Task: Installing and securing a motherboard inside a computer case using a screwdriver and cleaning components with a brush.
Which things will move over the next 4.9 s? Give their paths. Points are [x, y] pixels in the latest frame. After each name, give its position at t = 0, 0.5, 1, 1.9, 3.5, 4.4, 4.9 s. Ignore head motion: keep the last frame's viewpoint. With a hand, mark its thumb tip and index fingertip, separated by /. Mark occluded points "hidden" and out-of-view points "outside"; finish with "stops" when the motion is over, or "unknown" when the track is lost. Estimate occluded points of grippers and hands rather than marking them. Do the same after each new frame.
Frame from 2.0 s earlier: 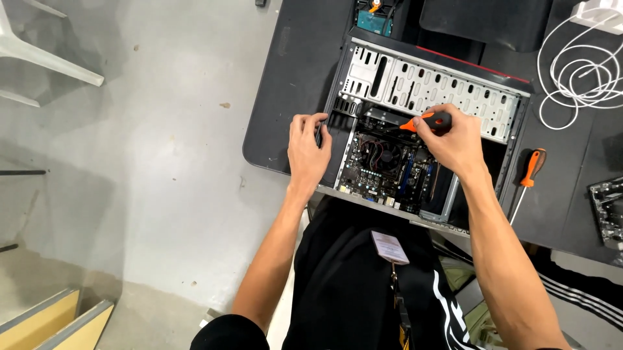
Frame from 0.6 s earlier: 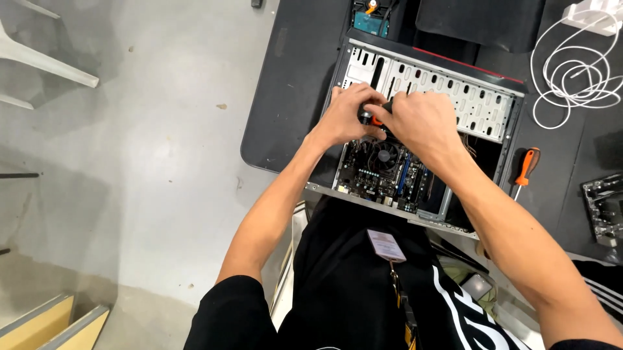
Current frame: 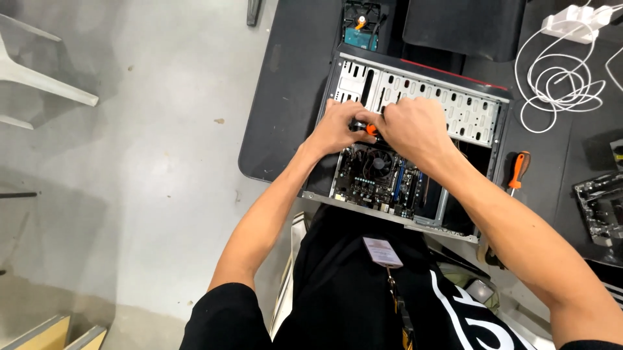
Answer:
long orange and black screwdriver: [373, 128] [368, 121] [370, 119] [511, 95] [560, 117] [528, 293] [561, 287]
left hand: [370, 138]/[372, 123] [374, 138]/[371, 122] [363, 132]/[370, 116] [369, 48]/[358, 55] [387, 27]/[391, 22] [481, 230]/[498, 232] [487, 240]/[498, 232]
right hand: [364, 118]/[393, 118] [368, 120]/[387, 113] [372, 123]/[385, 112] [491, 91]/[502, 73] [540, 101]/[549, 90] [570, 313]/[556, 331] unknown

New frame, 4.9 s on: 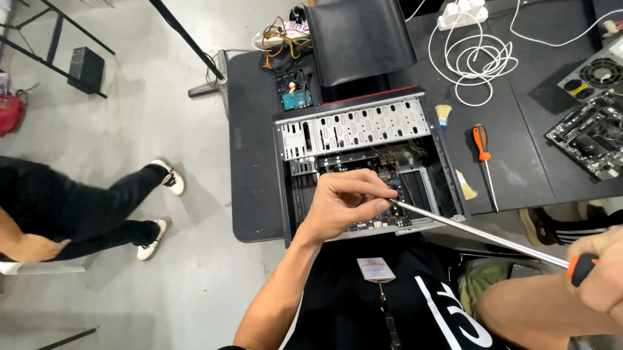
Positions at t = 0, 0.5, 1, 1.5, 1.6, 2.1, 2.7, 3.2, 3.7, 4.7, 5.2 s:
long orange and black screwdriver: [534, 225] [527, 187] [487, 161] [483, 164] [475, 162] [450, 155] [442, 156] [434, 155] [424, 151] [419, 152] [414, 154]
small metal screw: [391, 201] [388, 174] [387, 163] hidden hidden hidden hidden hidden hidden hidden hidden
left hand: [389, 205]/[392, 194] [386, 177]/[391, 170] [383, 165]/[388, 160] [376, 167]/[373, 161] [376, 173]/[371, 169] [386, 180]/[381, 158] [391, 180]/[385, 164] [392, 181]/[384, 161] [409, 173]/[406, 161] [419, 166]/[415, 162] [419, 166]/[414, 163]

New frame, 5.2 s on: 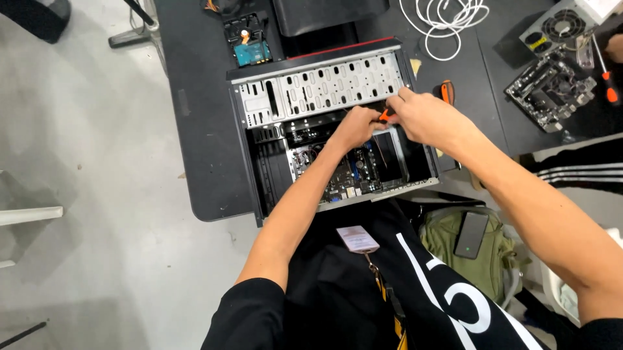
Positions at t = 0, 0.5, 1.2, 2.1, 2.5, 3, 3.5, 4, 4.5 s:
long orange and black screwdriver: [386, 117] [382, 119] [387, 119] [394, 115] [454, 113] [441, 148] [439, 139] [440, 126] [440, 126]
thin brown cable with connector: [380, 153] [380, 153] [380, 153] [380, 153] [380, 153] [380, 153] [380, 153] [382, 161] [369, 145]
left hand: [389, 129]/[384, 125] [385, 124]/[383, 125] [383, 127]/[382, 132] [389, 127]/[385, 132] [358, 147]/[350, 125] [334, 176]/[329, 137] [335, 175]/[330, 134] [376, 154]/[375, 151] [376, 146]/[374, 143]
right hand: [391, 119]/[399, 107] [414, 118]/[385, 111] [385, 117]/[404, 112] [389, 114]/[406, 112] [469, 118]/[471, 111] [444, 156]/[455, 151] [437, 152]/[450, 143] [417, 139]/[424, 129] [420, 140]/[420, 137]

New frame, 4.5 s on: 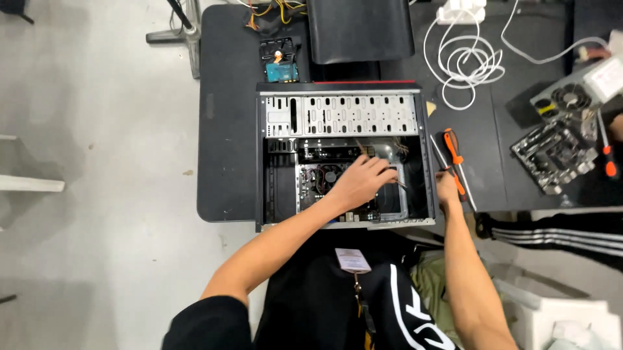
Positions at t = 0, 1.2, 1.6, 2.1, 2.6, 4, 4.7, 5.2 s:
wooden-handled paintbrush: hidden [437, 143] [449, 180] [444, 167] stops
thin brown cable with connector: [387, 175] [368, 164] [384, 159] [376, 171] [393, 159] [374, 158] [347, 165] [356, 165]
left hand: [393, 177]/[391, 174] [378, 166]/[383, 170] [400, 178]/[402, 172] [378, 194]/[377, 192] [407, 190]/[405, 192] [366, 170]/[376, 175] [385, 197]/[381, 197] [383, 207]/[384, 207]
right hand: [430, 179]/[431, 176] [415, 152]/[434, 142] [443, 175]/[446, 175] [472, 201]/[479, 184] [486, 200]/[492, 189] [376, 172]/[380, 166] [445, 173]/[446, 171] [442, 171]/[444, 172]

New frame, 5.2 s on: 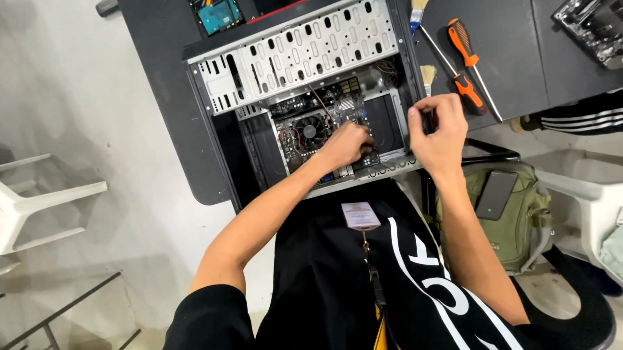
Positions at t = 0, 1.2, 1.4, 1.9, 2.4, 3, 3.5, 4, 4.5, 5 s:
thin brown cable with connector: [328, 112] [346, 108] [349, 108] [353, 108] [354, 105] [356, 103] [353, 107] [353, 107] [348, 103] [344, 104]
left hand: [371, 150]/[373, 150] [381, 148]/[383, 154] [385, 147]/[386, 152] [386, 146]/[388, 151] [384, 150]/[387, 152] [379, 157]/[381, 152] [382, 149]/[380, 152] [385, 154]/[386, 153] [382, 138]/[386, 124] [378, 132]/[386, 120]
right hand: [415, 106]/[416, 108] [400, 109]/[401, 111] [398, 110]/[401, 112] [396, 109]/[396, 112] [393, 109]/[394, 112] [395, 109]/[395, 112] [394, 109]/[394, 111] [393, 111]/[391, 113] [379, 144]/[384, 146] [362, 151]/[369, 148]

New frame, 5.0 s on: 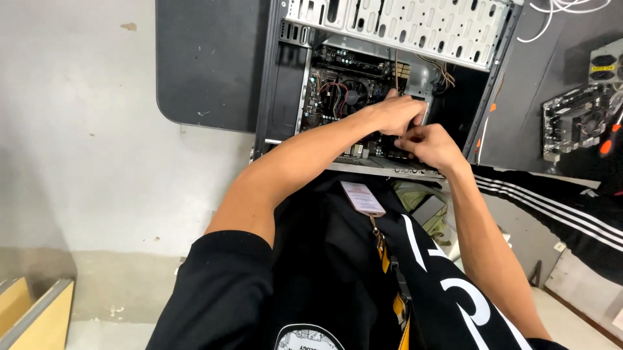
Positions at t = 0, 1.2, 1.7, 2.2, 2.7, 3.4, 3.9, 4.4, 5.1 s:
wooden-handled paintbrush: hidden hidden hidden hidden hidden [459, 109] [459, 109] [451, 109] [535, 145]
thin brown cable with connector: [396, 87] [394, 112] [394, 113] [390, 112] [398, 119] [442, 149] stops
bundle of thin colored wires: [444, 75] [444, 75] [444, 75] [444, 75] [444, 75] [444, 84] [433, 94] [434, 97] [431, 79]
left hand: [402, 129]/[418, 122] [382, 106]/[388, 105] [379, 104]/[386, 107] [374, 108]/[380, 110] [394, 104]/[396, 104] [459, 87]/[431, 87] [443, 110]/[417, 94] [434, 112]/[428, 107] [427, 97]/[425, 87]
right hand: [399, 144]/[401, 143] [393, 151]/[393, 150] [390, 153]/[392, 152] [386, 155]/[387, 152] [396, 142]/[398, 137] [462, 173]/[458, 175] [472, 133]/[487, 127] [434, 121]/[436, 123] [512, 147]/[510, 147]

